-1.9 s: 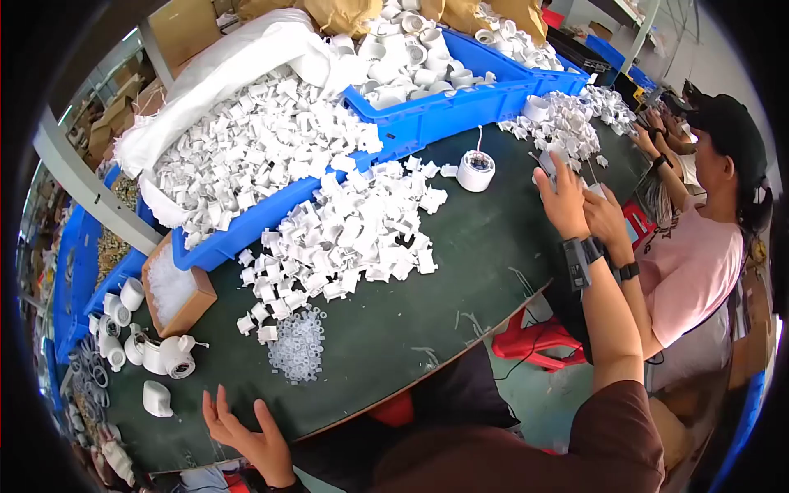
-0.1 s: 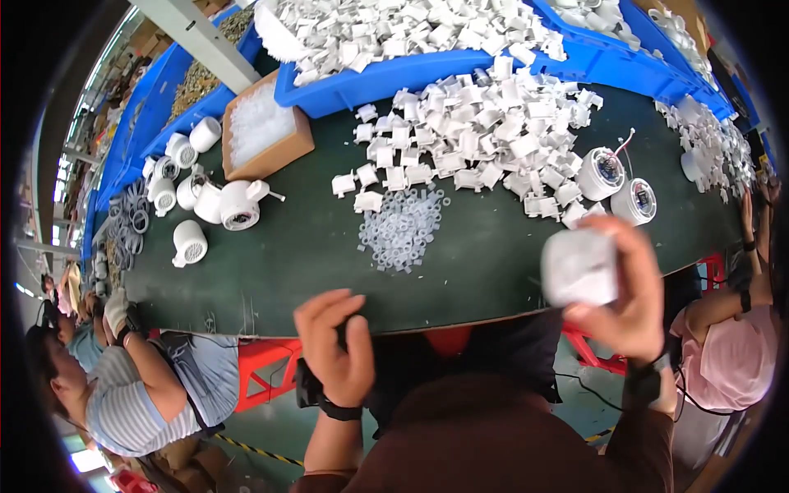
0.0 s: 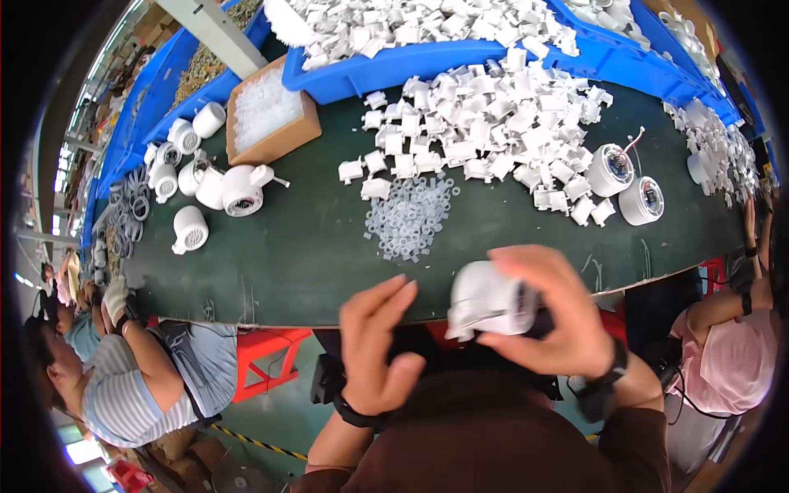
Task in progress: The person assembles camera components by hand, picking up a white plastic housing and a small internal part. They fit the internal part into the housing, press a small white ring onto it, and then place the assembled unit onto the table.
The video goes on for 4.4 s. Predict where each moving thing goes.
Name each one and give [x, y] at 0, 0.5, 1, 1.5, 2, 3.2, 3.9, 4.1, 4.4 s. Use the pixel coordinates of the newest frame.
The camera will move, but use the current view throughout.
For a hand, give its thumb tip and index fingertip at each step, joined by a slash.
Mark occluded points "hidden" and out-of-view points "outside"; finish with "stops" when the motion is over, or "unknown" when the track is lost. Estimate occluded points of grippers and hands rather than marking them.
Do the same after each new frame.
white camera housing: [491, 301] [369, 318] [385, 324] [398, 332] [397, 332] [365, 327] [365, 319] [363, 319] [346, 334]
small white plastic clip: hidden hidden hidden hidden [598, 212] [407, 306] [396, 304] [391, 299] [368, 309]
left hand: [423, 345]/[402, 287] [407, 319]/[386, 280] [405, 309]/[407, 294] [396, 314]/[400, 307] [389, 311]/[396, 304] [380, 305]/[387, 276] [389, 322]/[389, 278] [383, 327]/[390, 282] [379, 316]/[376, 288]
right hand: [494, 337]/[507, 258] [427, 322]/[402, 285] [426, 308]/[424, 300] [529, 253]/[523, 235] [574, 201]/[570, 175] [419, 326]/[402, 288] [400, 326]/[402, 294] [395, 326]/[400, 294] [394, 324]/[388, 297]

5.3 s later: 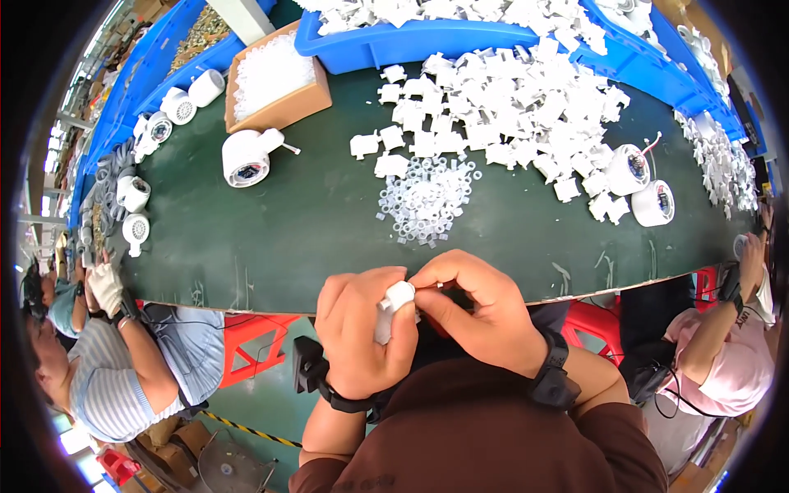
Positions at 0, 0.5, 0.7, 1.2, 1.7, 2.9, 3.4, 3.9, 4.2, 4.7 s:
white camera housing: [387, 318] [411, 306] [409, 298] [417, 307] [412, 311] [184, 158] stops
white camera housing: [626, 170] [626, 170] [626, 170] [626, 170] [626, 170] [613, 196] [417, 301] [422, 306] [426, 313] [412, 312]
small white plastic clip: [399, 295] [428, 284] [436, 285] [432, 291] [428, 284] hidden hidden hidden hidden hidden
small translucent white ring: hidden [457, 215] [470, 221] [434, 288] [432, 281] hidden hidden hidden hidden hidden
left hand: [406, 301]/[398, 278] [422, 294]/[423, 265] [427, 297]/[427, 268] [430, 297]/[428, 272] [430, 294]/[424, 282] [405, 311]/[397, 273] [432, 307]/[419, 261] [425, 297]/[427, 274] [434, 296]/[432, 278] [416, 290]/[415, 282]
right hand: [424, 297]/[418, 284] [472, 220]/[469, 210] [480, 226]/[479, 218] [450, 290]/[436, 279] [446, 282]/[436, 271] [587, 233]/[628, 174] [454, 312]/[436, 260] [446, 289]/[446, 281] [454, 304]/[445, 289] [577, 201]/[567, 182]

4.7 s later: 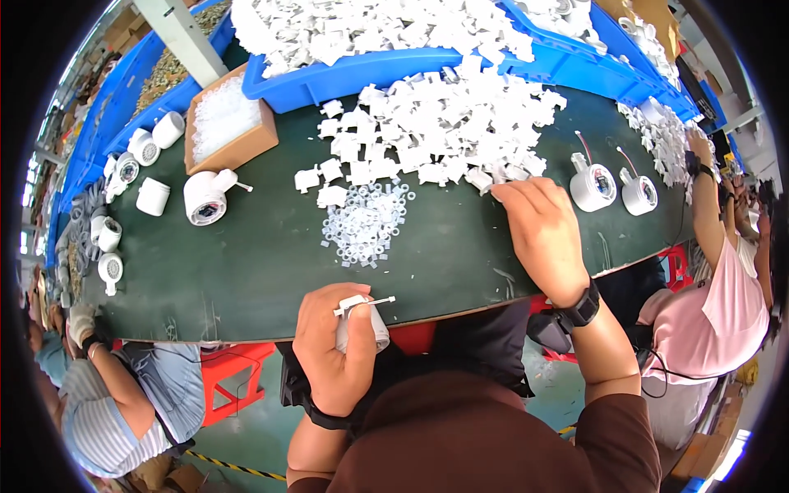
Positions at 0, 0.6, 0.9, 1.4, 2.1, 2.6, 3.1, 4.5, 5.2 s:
white camera housing: [362, 329] [374, 342] [337, 331] [343, 319] [329, 335] [342, 332] [354, 324] [345, 327] [123, 231]
white camera housing: [592, 187] [592, 187] [592, 187] [592, 187] [592, 187] [592, 187] [592, 187] [592, 187] [503, 243]
small white plastic clip: hidden [392, 285] [384, 315] [360, 302] [333, 310] [354, 308] [365, 300] [362, 304] hidden
small translucent white ring: hidden hidden hidden hidden hidden hidden [402, 220] [363, 302] hidden
left hand: [361, 308]/[360, 301] [384, 321]/[385, 308] [344, 307]/[339, 291] [349, 320]/[344, 281] [343, 317]/[339, 292] [354, 317]/[347, 292] [369, 310]/[359, 282] [345, 313]/[340, 295] [378, 332]/[374, 291]
right hand: [514, 205]/[500, 189] [404, 292]/[387, 263] [393, 327]/[377, 284] [370, 325]/[359, 292] [356, 327]/[346, 292] [383, 301]/[375, 296] [416, 220]/[415, 215] [384, 299]/[370, 289] [494, 277]/[525, 212]

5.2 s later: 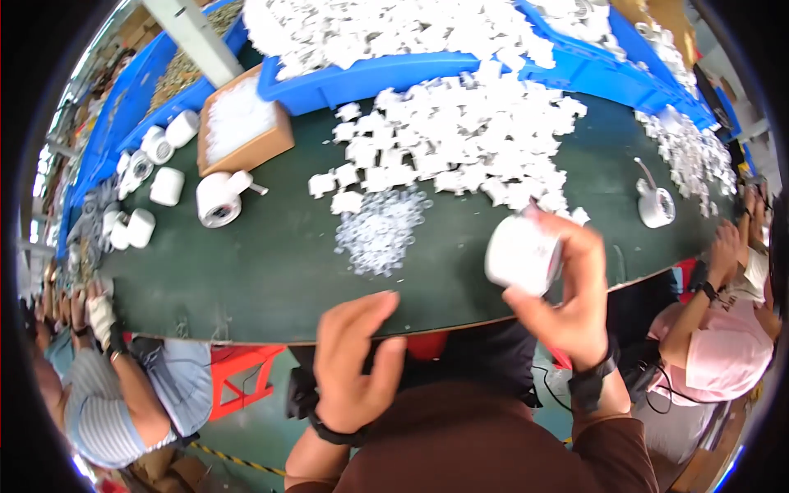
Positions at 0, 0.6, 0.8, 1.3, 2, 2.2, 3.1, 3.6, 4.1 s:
white camera housing: [523, 255] [373, 326] [371, 330] [374, 329] [377, 331] [379, 332] [354, 328] [357, 322] [362, 317]
small white plastic clip: hidden hidden hidden hidden [492, 239] [492, 239] [381, 312] stops
left hand: [391, 341]/[388, 299] [384, 322]/[369, 289] [380, 319]/[376, 292] [386, 316]/[383, 302] [373, 312]/[375, 307] [377, 313]/[378, 308] [359, 313]/[356, 277] [367, 326]/[362, 282] [373, 323]/[368, 286]
right hand: [511, 290]/[546, 224] [405, 313]/[387, 288] [394, 317]/[384, 302] [400, 317]/[396, 305] [526, 246]/[512, 218] [505, 254]/[490, 224] [392, 329]/[366, 289] [390, 328]/[371, 289] [381, 331]/[372, 293]

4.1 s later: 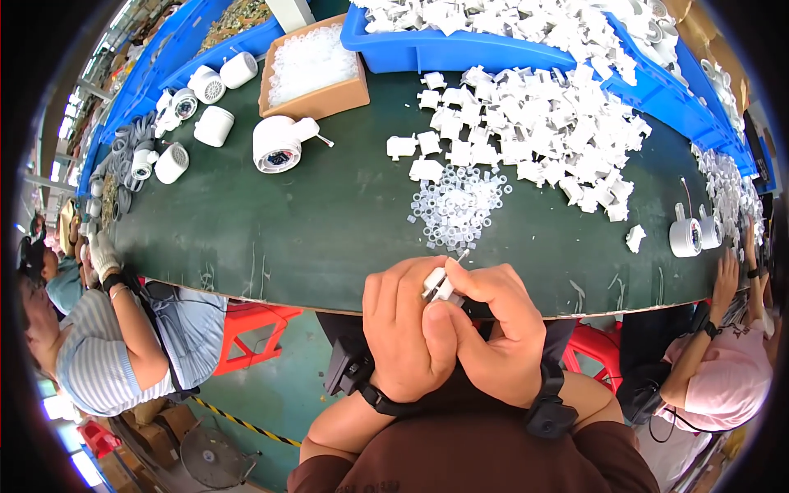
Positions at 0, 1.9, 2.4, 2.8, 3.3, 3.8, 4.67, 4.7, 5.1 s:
white camera housing: [438, 293] [400, 304] [442, 303] [437, 304] [432, 312] [424, 313] [207, 189] stops
white camera housing: [685, 237] [685, 237] [685, 237] [685, 237] [685, 237] [685, 237] [683, 237] [682, 237] [504, 289]
small white plastic clip: [445, 288] [425, 281] [460, 284] [453, 287] [445, 296] [442, 291] hidden hidden hidden
small translucent white ring: hidden hidden [501, 183] [514, 184] [452, 291] [447, 289] hidden hidden hidden
left hand: [443, 301]/[439, 261] [426, 293]/[422, 272] [456, 293]/[460, 269] [445, 297]/[450, 273] [440, 301]/[443, 277] [440, 299]/[434, 285] [356, 289]/[352, 301] [378, 294]/[373, 305] [492, 338]/[466, 261]
right hand: [443, 311]/[447, 269] [462, 303]/[455, 283] [515, 192]/[519, 186] [525, 195]/[529, 191] [467, 295]/[455, 285] [460, 290]/[446, 274] [673, 235]/[697, 222] [673, 236]/[695, 222] [493, 327]/[526, 264]

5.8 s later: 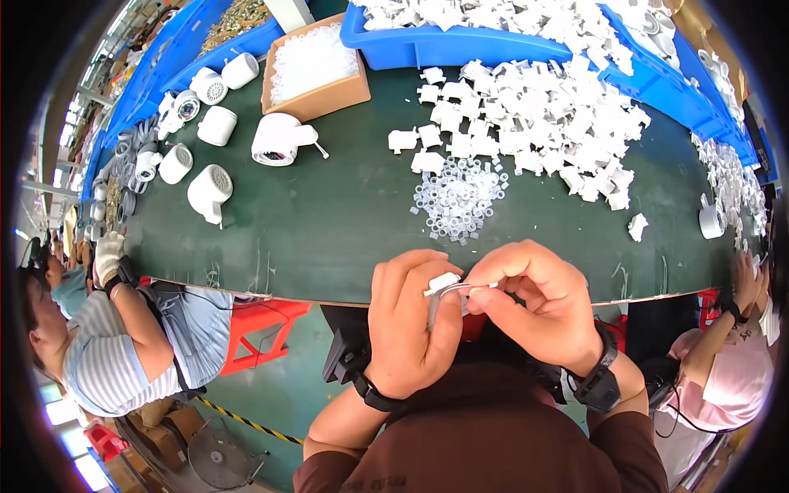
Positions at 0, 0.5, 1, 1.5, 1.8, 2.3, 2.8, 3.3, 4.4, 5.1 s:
white camera housing: [443, 303] [459, 307] [452, 304] [434, 306] [422, 303] [428, 289] [441, 288] [438, 289] [426, 302] [434, 298]
small white plastic clip: [637, 227] [637, 227] [615, 228] [564, 247] [556, 242] [444, 278] [446, 280] [443, 282] [428, 275] [449, 280]
left hand: [448, 298]/[450, 266] [457, 295]/[459, 282] [440, 287]/[442, 278] [421, 284]/[430, 279] [420, 281]/[424, 270] [426, 288]/[428, 245] [437, 297]/[436, 258] [434, 293]/[431, 255] [429, 287]/[433, 265] [440, 291]/[443, 260]
right hand: [476, 302]/[471, 289] [478, 304]/[477, 286] [627, 238]/[628, 215] [582, 262]/[564, 236] [562, 255]/[553, 226] [453, 302]/[439, 253] [447, 305]/[448, 260] [445, 304]/[446, 263] [462, 275]/[461, 264] [508, 240]/[500, 229]

